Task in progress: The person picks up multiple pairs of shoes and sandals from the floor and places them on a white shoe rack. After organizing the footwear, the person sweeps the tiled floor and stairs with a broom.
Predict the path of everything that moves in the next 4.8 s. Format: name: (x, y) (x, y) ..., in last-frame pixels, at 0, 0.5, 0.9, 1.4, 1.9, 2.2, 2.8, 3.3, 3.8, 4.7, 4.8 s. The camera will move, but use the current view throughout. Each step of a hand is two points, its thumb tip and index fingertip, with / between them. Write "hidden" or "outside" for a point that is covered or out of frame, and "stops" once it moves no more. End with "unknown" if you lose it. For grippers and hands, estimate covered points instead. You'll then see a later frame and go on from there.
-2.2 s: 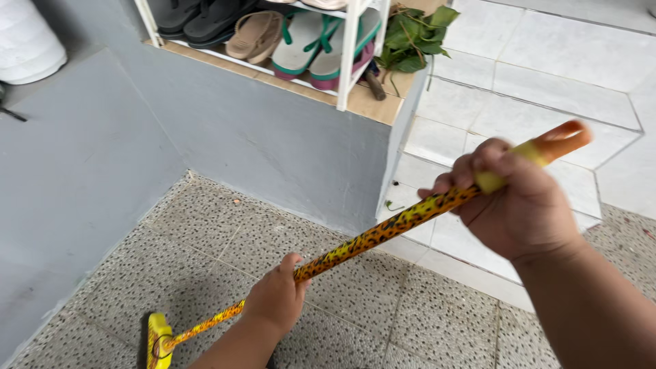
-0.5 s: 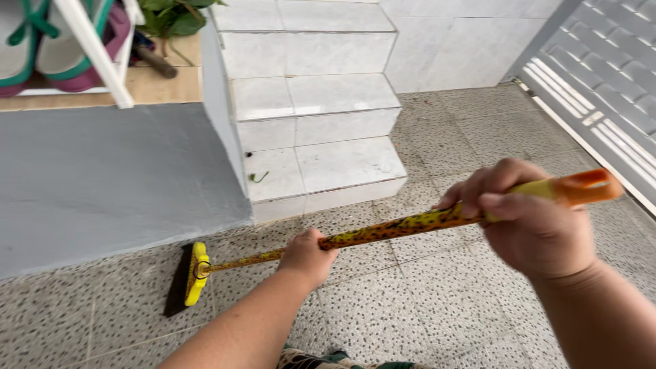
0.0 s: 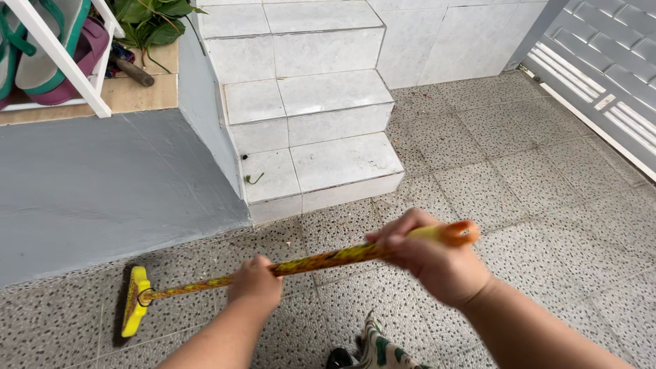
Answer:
yellow leopard-print broom: (297, 266) (432, 243) (510, 258) (472, 205) (408, 142) (407, 132) (425, 62) (437, 41) (445, 34) (443, 38) (439, 35)
left hand: (279, 274)/(269, 272) (408, 253)/(389, 244) (473, 281)/(448, 274) (453, 217)/(438, 217) (381, 153)/(375, 144) (383, 147)/(373, 140) (384, 105)/(376, 104) (385, 83)/(378, 85) (409, 76)/(402, 78) (427, 56)/(419, 55) (418, 61)/(412, 61)
right hand: (380, 249)/(381, 261) outside/(644, 259) outside outside outside outside outside outside outside outside outside

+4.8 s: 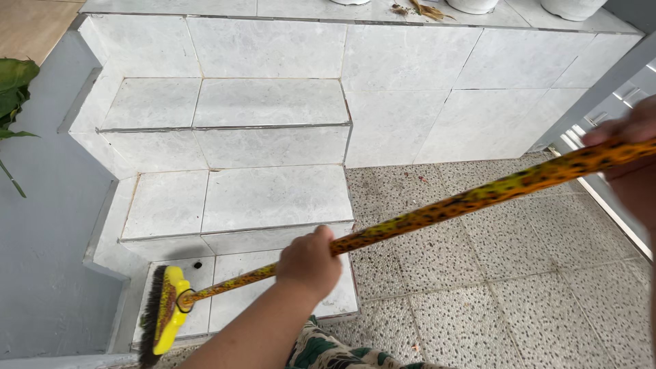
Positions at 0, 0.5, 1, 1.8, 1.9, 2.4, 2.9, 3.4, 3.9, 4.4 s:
yellow leopard-print broom: (354, 241) (449, 253) (468, 255) (49, 234) outside outside (26, 309) (135, 299) (188, 293) (189, 287)
left hand: (329, 256)/(326, 247) (381, 262)/(370, 258) (384, 253)/(371, 251) (125, 271)/(107, 271) (79, 281)/(59, 284) (88, 297)/(91, 308) (110, 274)/(111, 282) (171, 273)/(167, 266) (200, 283)/(198, 264) (194, 305)/(188, 304)
right hand: (643, 135)/(633, 141) outside outside (158, 340)/(160, 247) (185, 340)/(195, 277) (278, 306)/(283, 290) (281, 266)/(287, 255) (260, 266)/(267, 256) (252, 264)/(257, 255) (252, 256)/(250, 247)

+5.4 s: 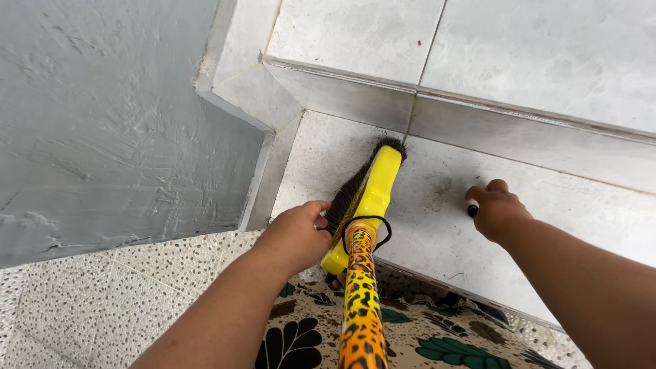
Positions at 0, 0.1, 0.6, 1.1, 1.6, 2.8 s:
small black hair tie: (473, 210) (464, 218) (437, 208) (383, 189) hidden hidden
left hand: (324, 239)/(325, 206) (325, 240)/(326, 207) (323, 233)/(322, 205) (377, 219)/(366, 163) unknown
right hand: (487, 218)/(469, 200) (484, 219)/(474, 214) (467, 232)/(455, 226) (428, 203)/(426, 188) unknown

